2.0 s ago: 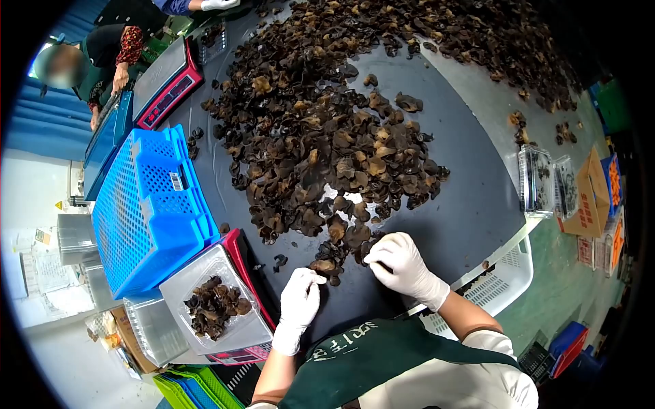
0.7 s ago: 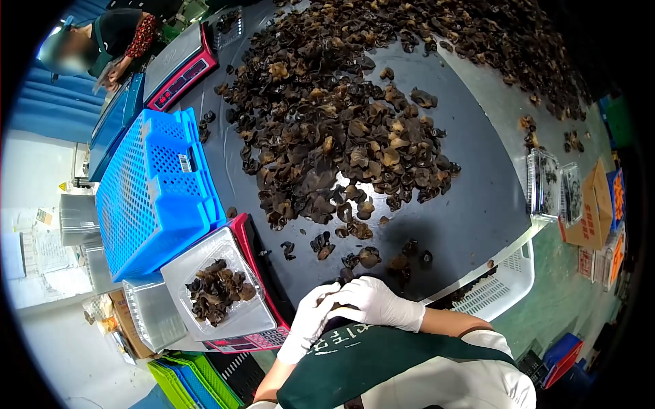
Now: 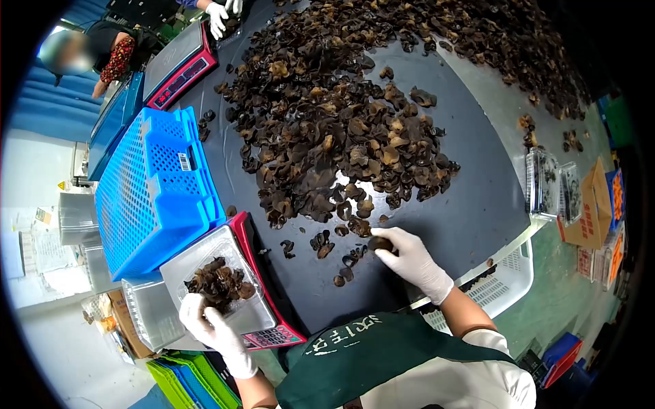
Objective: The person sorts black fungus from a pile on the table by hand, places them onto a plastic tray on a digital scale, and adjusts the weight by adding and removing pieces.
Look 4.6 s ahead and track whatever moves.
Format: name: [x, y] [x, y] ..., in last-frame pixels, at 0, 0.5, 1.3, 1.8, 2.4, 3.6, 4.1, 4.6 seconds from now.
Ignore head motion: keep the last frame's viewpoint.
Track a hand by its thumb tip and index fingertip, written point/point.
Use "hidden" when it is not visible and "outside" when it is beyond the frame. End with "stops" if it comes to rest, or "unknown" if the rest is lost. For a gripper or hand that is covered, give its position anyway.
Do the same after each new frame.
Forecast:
handful of black fungus: hidden hidden [336, 279] [336, 269] [361, 273] [175, 298] hidden hidden
left hand: [208, 306]/[202, 296] [353, 275]/[359, 252] [324, 281]/[336, 261] [353, 262]/[352, 257] [368, 269]/[369, 263] [170, 295]/[170, 286] [254, 275]/[227, 254] [346, 267]/[336, 239]
right hand: [380, 252]/[375, 231] [405, 245]/[392, 225] [411, 244]/[398, 229] [441, 229]/[434, 212] [393, 261]/[393, 255] [234, 289]/[220, 282] [374, 265]/[358, 266] [407, 279]/[418, 230]

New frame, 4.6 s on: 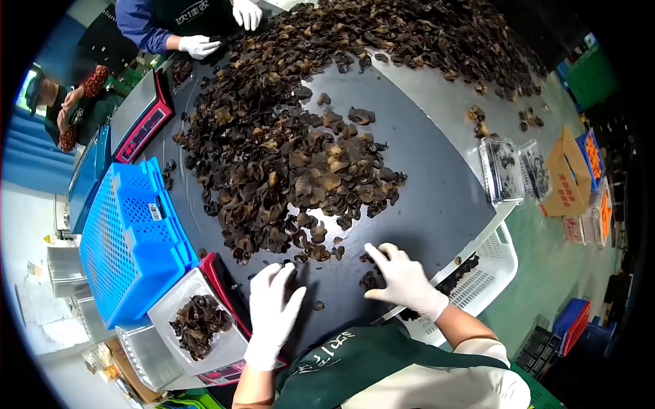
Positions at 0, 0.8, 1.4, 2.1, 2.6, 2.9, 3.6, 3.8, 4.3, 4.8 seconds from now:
handful of black fungus: hidden [313, 282] [302, 292] [301, 266] [313, 274] [325, 279] [274, 321] [186, 341] hidden hidden
left hand: [303, 292]/[288, 267] [321, 292]/[316, 277] [290, 280]/[304, 278] [295, 269]/[299, 258] [309, 280]/[311, 261] [331, 290]/[320, 261] [274, 320]/[275, 303] [195, 334]/[182, 327] [220, 353]/[172, 322] [203, 357]/[155, 329]
right hand: [370, 294]/[371, 246] [362, 258]/[352, 250] [310, 266]/[303, 252] [336, 243]/[331, 236] [335, 249]/[323, 247] [322, 282]/[315, 259] [302, 336]/[292, 278] [303, 320]/[291, 283] [273, 325]/[253, 300] [218, 342]/[172, 313]

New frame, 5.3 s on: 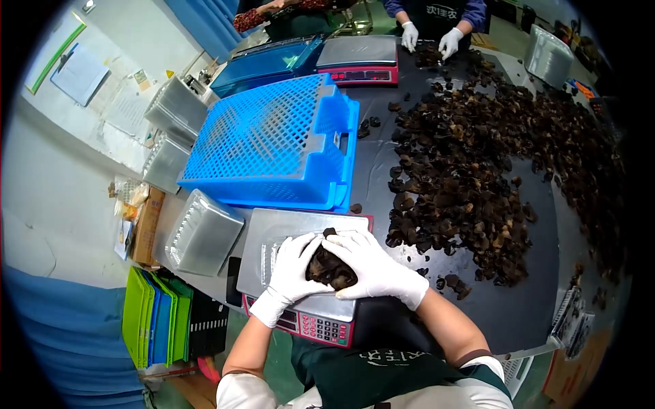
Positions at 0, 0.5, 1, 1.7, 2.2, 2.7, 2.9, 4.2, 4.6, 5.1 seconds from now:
clear plastic tray of black fungus: [322, 263] [322, 263] [322, 263] [322, 263] [322, 263] [322, 263] [322, 263] [303, 231] [284, 167] [247, 124]
left hand: [333, 288]/[320, 238] [349, 290]/[345, 236] [340, 296]/[323, 238] [340, 313]/[340, 294] [417, 326]/[427, 312] [417, 321]/[425, 313] [414, 336]/[420, 314] [255, 252]/[255, 244] [237, 193]/[238, 187] [201, 183]/[200, 177]
right hand: [340, 292]/[327, 243] [388, 263]/[386, 243] [405, 279]/[407, 262] [428, 275]/[426, 271] [468, 293]/[469, 285] [456, 271]/[445, 271] [405, 269]/[401, 249] [355, 242]/[355, 215] [330, 170]/[336, 152] [412, 235]/[407, 221]

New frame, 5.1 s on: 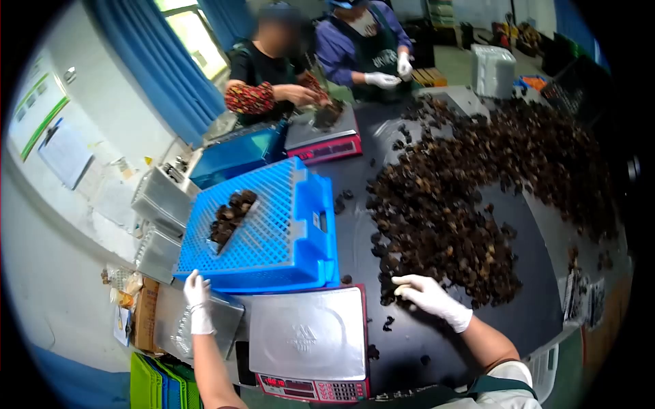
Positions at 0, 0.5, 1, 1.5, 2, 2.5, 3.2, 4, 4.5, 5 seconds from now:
clear ribbed plastic tray: hidden [207, 323] [212, 321] [308, 342] [300, 339] stops
small bunch of black fungus pieces: hidden hidden hidden [412, 344] [415, 367] [417, 364] [349, 371] [283, 343] stops
left hand: [197, 275]/[195, 269] [191, 323]/[193, 323] [190, 327]/[190, 325] [332, 381]/[326, 371] [425, 369]/[427, 361] [426, 366]/[428, 353] [378, 367]/[380, 359] [445, 332]/[449, 320] [447, 331]/[451, 316] [471, 339]/[477, 317]
right hand: [400, 292]/[394, 280] [416, 332]/[412, 323] [384, 345]/[380, 341] [420, 344]/[410, 334] [443, 369]/[438, 354] [466, 326]/[465, 319] [428, 345]/[430, 344] [465, 358]/[467, 358] [456, 325]/[455, 322] [521, 363]/[520, 359]

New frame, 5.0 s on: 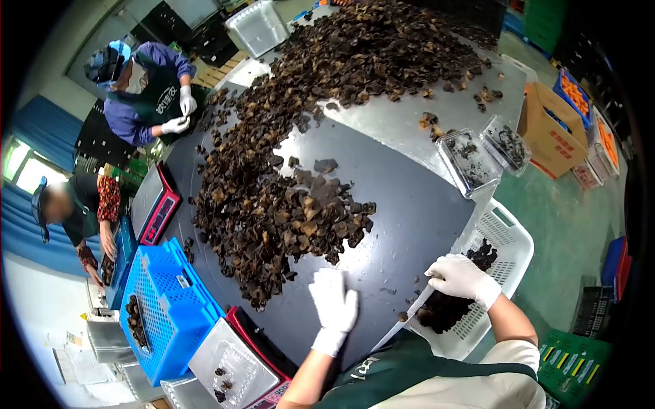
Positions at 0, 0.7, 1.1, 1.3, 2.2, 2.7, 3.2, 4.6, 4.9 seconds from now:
heap of black fungus: [274, 220] [274, 220] [274, 220] [274, 220] [267, 222] [296, 246] [283, 239] stops
left hand: [351, 293]/[339, 272] [375, 289]/[362, 270] [326, 308]/[317, 294] [273, 304]/[251, 309] [223, 221]/[219, 211] [257, 257]/[249, 245] [317, 316]/[303, 294] [281, 315]/[278, 309] [250, 292]/[249, 287]
right hand: [431, 282]/[430, 276] [426, 287]/[421, 279] [405, 276]/[405, 273] [380, 194]/[377, 184] [233, 197]/[234, 189] [261, 235]/[256, 223] [324, 309]/[302, 293] [315, 272]/[309, 266] [314, 267]/[310, 262]

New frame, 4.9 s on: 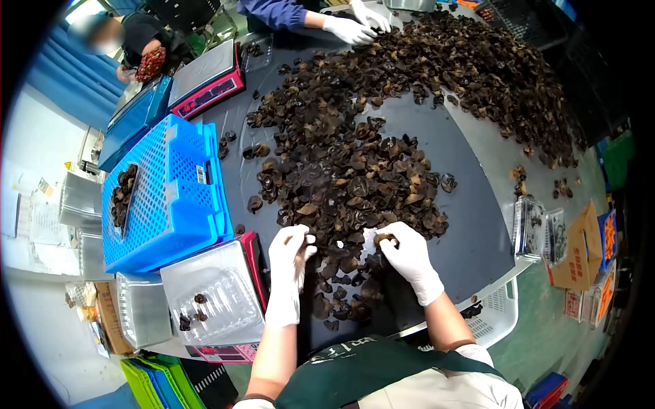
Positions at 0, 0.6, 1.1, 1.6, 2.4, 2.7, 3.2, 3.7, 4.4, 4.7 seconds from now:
left hand: [300, 233]/[299, 225] [400, 335]/[413, 315] [317, 203]/[310, 194] [413, 343]/[422, 322] [317, 294]/[299, 272] [310, 296]/[304, 282] [331, 264]/[328, 254] [391, 322]/[393, 304] [310, 321]/[294, 296] [321, 314]/[295, 287]
right hand: [383, 241]/[382, 234] [474, 322]/[459, 321] [412, 314]/[401, 300] [388, 269]/[386, 261] [370, 267]/[371, 260] [398, 270]/[404, 269] [427, 291]/[429, 281] [445, 319]/[453, 318] [415, 318]/[408, 314] [405, 288]/[405, 273]

